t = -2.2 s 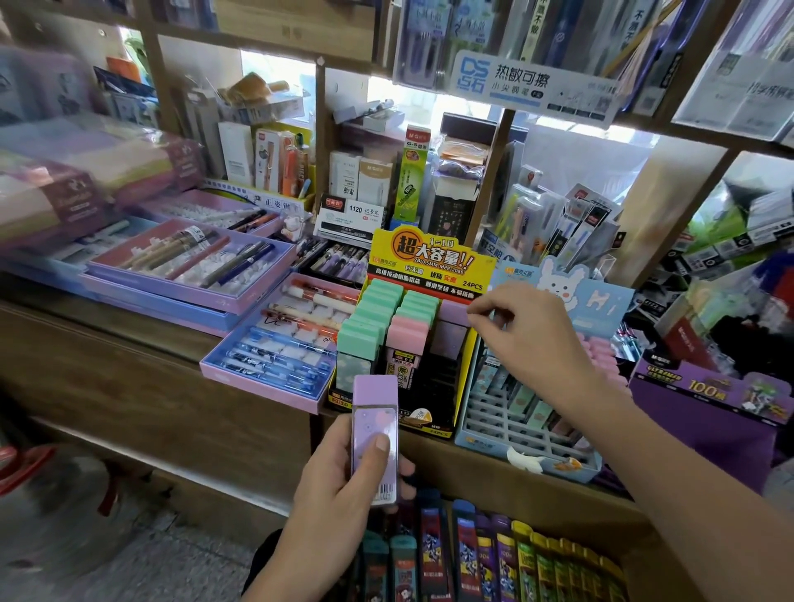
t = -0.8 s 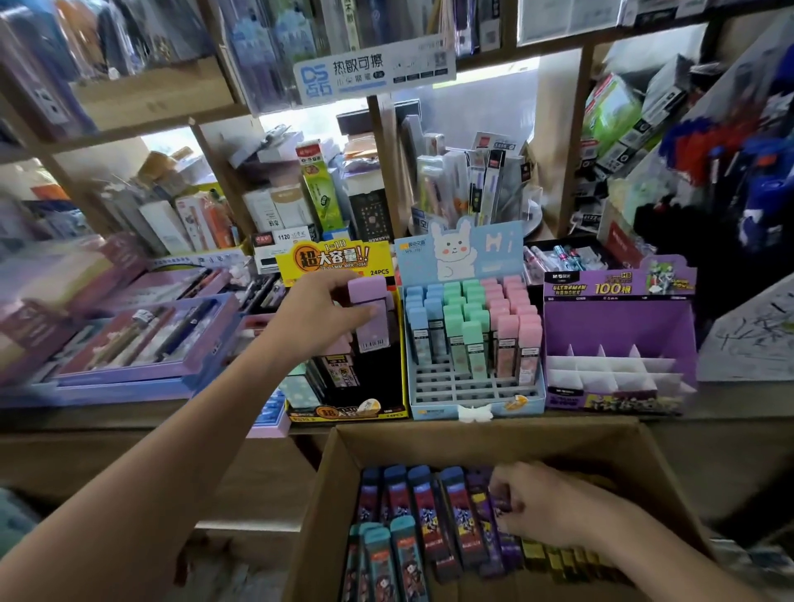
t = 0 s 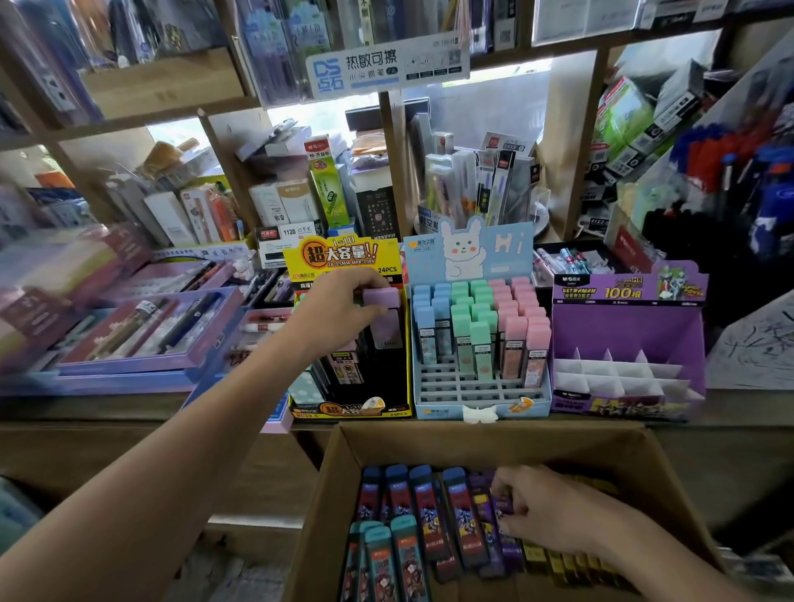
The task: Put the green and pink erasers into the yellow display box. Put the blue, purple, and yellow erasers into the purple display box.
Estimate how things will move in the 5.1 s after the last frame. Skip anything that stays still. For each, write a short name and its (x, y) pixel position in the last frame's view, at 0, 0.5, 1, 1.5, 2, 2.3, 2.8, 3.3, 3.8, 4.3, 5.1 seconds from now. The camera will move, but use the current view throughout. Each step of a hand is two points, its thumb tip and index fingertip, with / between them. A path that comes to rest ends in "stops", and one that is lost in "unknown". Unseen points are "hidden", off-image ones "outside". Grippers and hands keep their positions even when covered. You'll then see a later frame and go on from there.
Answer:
teal eraser case: (409, 560) (409, 560) (409, 560) (409, 560) (406, 582) (404, 594) (405, 600) (434, 536) (491, 471) (559, 383) (559, 332)
teal eraser case: (381, 567) (381, 567) (381, 567) (381, 584) (384, 582) (390, 589) (397, 591) (429, 530) (483, 468) (438, 425) (435, 423)
teal eraser case: (365, 565) (365, 565) (365, 565) hidden hidden hidden hidden (415, 526) (468, 467) (422, 421) (419, 419)
teal eraser case: (351, 565) (351, 565) (351, 565) hidden hidden hidden hidden (409, 530) (457, 470) (408, 423) (405, 422)
left hand: (379, 306)/(387, 299) (380, 304)/(387, 297) (364, 305)/(373, 289) (392, 559)/(385, 523) (391, 581)/(380, 547) (393, 589)/(377, 557) outside/(401, 580) (439, 532)/(423, 502) (487, 487)/(498, 463) (429, 441)/(438, 416) (423, 439)/(429, 415)
right hand: (492, 519)/(485, 499) (492, 519)/(484, 496) (489, 515)/(479, 491) (423, 577)/(419, 555) outside/(401, 573) outside/(393, 584) outside/(392, 598) (432, 544)/(424, 525) (499, 461)/(500, 459) (585, 380)/(572, 375) (581, 331)/(579, 323)

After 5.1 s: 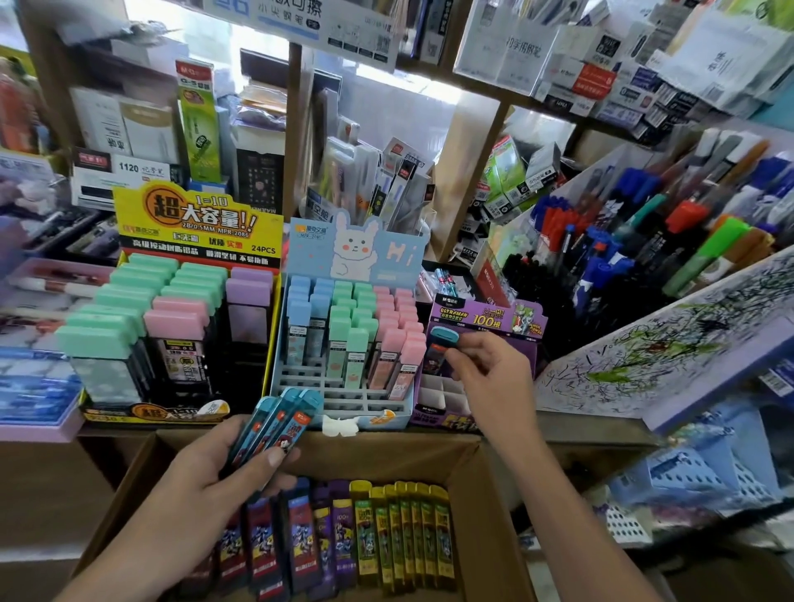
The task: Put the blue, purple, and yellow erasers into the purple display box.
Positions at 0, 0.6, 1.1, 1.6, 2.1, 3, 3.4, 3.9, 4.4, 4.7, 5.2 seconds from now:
teal eraser case: (290, 434) (288, 436) (277, 443) (288, 465) (367, 424) (431, 362) stops
teal eraser case: (272, 429) (270, 430) (265, 432) (274, 452) (273, 455) (265, 450) (264, 456) (271, 454) (299, 467) (306, 474) (389, 420)
teal eraser case: (253, 432) (252, 432) (244, 435) (255, 450) (255, 447) (246, 441) (251, 439) (254, 439) (265, 462) (268, 466) (248, 465)
left hand: (274, 454)/(286, 425) (276, 452)/(286, 423) (274, 450)/(288, 419) (291, 470)/(307, 435) (276, 460)/(292, 434) (272, 446)/(287, 447) (258, 449)/(288, 458) (265, 446)/(288, 427) (285, 466)/(304, 433) (291, 470)/(314, 443) (266, 450)/(288, 454)
right hand: (449, 350)/(450, 343) (444, 345)/(462, 385) (456, 352)/(450, 362) (315, 457)/(310, 461) (386, 423)/(383, 415) (442, 369)/(438, 373) (440, 362)/(444, 383) (430, 379)/(428, 378) (320, 463)/(314, 469) (321, 463)/(320, 464) (397, 420)/(391, 406)

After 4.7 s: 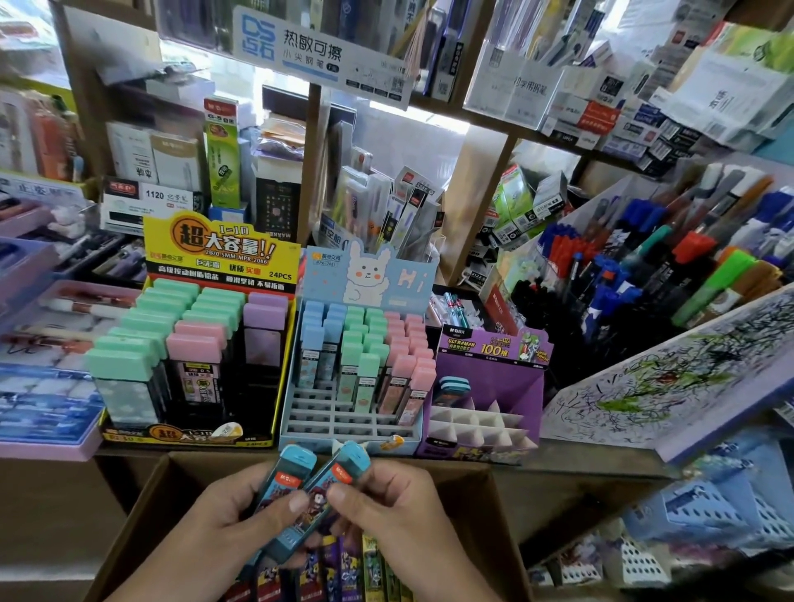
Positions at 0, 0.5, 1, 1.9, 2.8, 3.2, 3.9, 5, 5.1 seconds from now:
teal eraser case: (316, 500) (400, 447) (476, 387) (451, 386) stops
teal eraser case: (279, 490) (259, 489) (257, 484) (256, 489) (305, 515) (429, 440) (466, 385) (448, 402) (448, 402)
left hand: (301, 495)/(325, 468) (277, 474)/(298, 478) (273, 467)/(292, 472) (269, 467)/(290, 470) (317, 518)/(335, 510) (295, 557)/(288, 543) (293, 567)/(288, 543) (286, 567)/(285, 542) (287, 569)/(286, 539)
right hand: (331, 489)/(330, 489) (407, 447)/(402, 433) (482, 389)/(481, 389) (449, 395)/(456, 402) (333, 486)/(331, 485) (461, 426)/(453, 416) (492, 370)/(491, 361) (448, 428)/(448, 421) (424, 455)/(421, 443)

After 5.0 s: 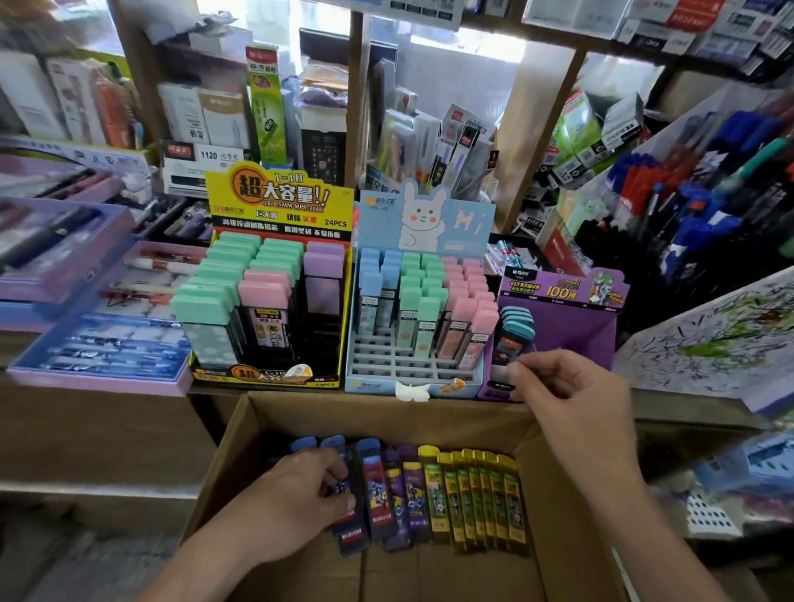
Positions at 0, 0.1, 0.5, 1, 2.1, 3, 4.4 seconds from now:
blue eraser case with red label: (376, 489) (376, 489) (380, 495) (365, 510) (362, 521) (383, 502) (420, 425)
blue eraser case with red label: hidden hidden (347, 498) (336, 505) (336, 519) (363, 515) (401, 431)
blue eraser case with red label: hidden hidden (313, 484) (317, 490) (324, 491) (329, 469) (374, 418)
left hand: (359, 492)/(356, 472) (360, 494)/(357, 470) (334, 490)/(320, 450) (335, 499)/(324, 457) (337, 496)/(340, 471) (359, 497)/(366, 476) (411, 438)/(423, 423)
right hand: (512, 370)/(513, 363) (488, 397)/(485, 385) (391, 477)/(381, 459) (368, 500)/(368, 482) (351, 522)/(350, 496) (366, 503)/(364, 467) (424, 414)/(416, 405)

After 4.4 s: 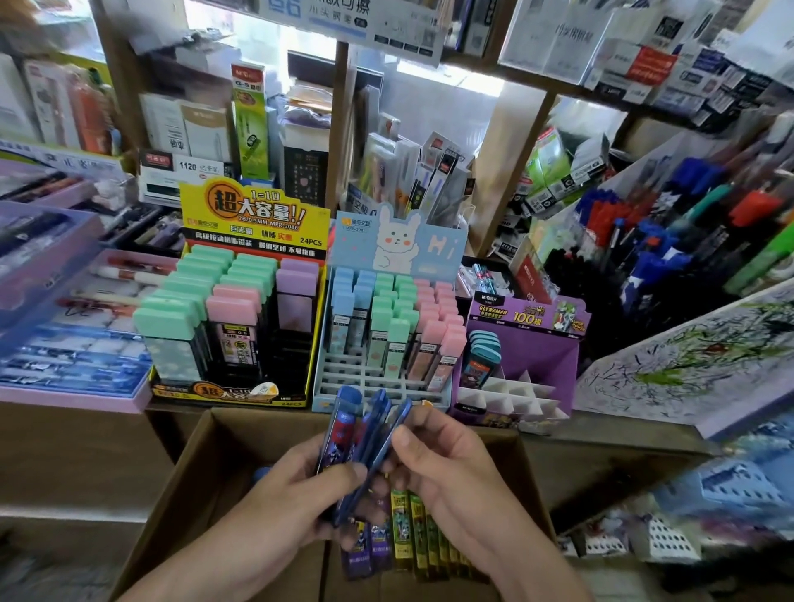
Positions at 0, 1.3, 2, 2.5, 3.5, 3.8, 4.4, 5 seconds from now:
blue eraser case with red label: (382, 449) (523, 349) (509, 347) stops
blue eraser case with red label: (365, 454) (350, 447) (351, 448) (354, 446) (460, 409) (540, 375) (521, 353) (511, 353)
blue eraser case with red label: (337, 441) (315, 419) (317, 422) (315, 425) (313, 426) stops
left hand: (374, 462)/(388, 447) (342, 455)/(351, 430) (346, 454)/(357, 431) (361, 461)/(360, 428) (339, 443)/(352, 430) stops
right hand: (388, 438)/(381, 428) (534, 351)/(529, 342) (508, 350)/(522, 389) (514, 369)/(506, 386) (473, 411)/(464, 401) (547, 377)/(543, 372) (518, 361)/(513, 373) (515, 357)/(518, 376)

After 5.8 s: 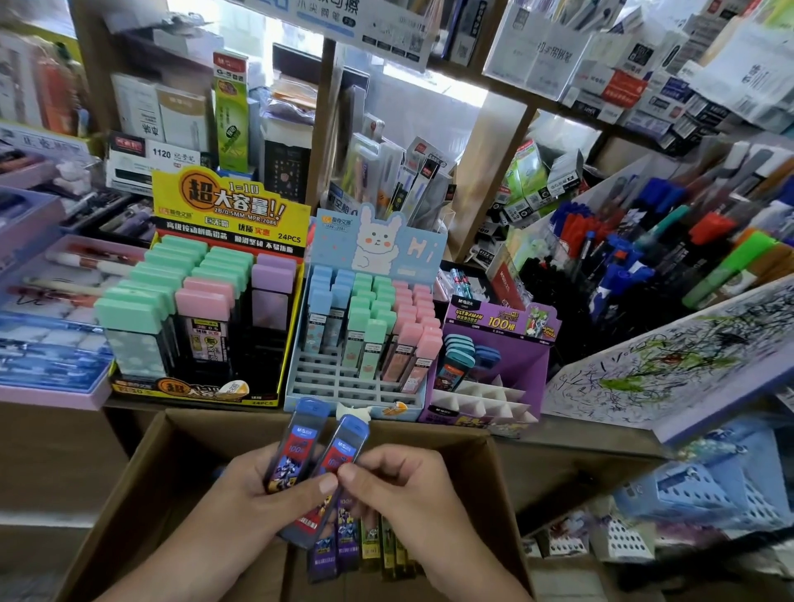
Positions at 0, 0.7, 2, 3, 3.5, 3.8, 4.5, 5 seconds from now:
blue eraser case with red label: (325, 482) (506, 373) (484, 360) stops
blue eraser case with red label: (294, 451) (281, 443) (285, 440) (419, 425) (505, 366) (488, 370) (483, 385) (483, 385)
left hand: (333, 481)/(344, 456) (302, 435)/(324, 443) (304, 439)/(325, 443) (316, 499)/(304, 505) (315, 508)/(305, 486) (314, 513)/(306, 488) (301, 515)/(294, 491) (270, 501)/(233, 460)
right hand: (342, 466)/(339, 474) (512, 385)/(509, 372) (479, 385)/(488, 386) (442, 421)/(443, 419) (529, 363)/(529, 357) (507, 364)/(510, 359) (489, 394)/(494, 389) (361, 490)/(362, 467)

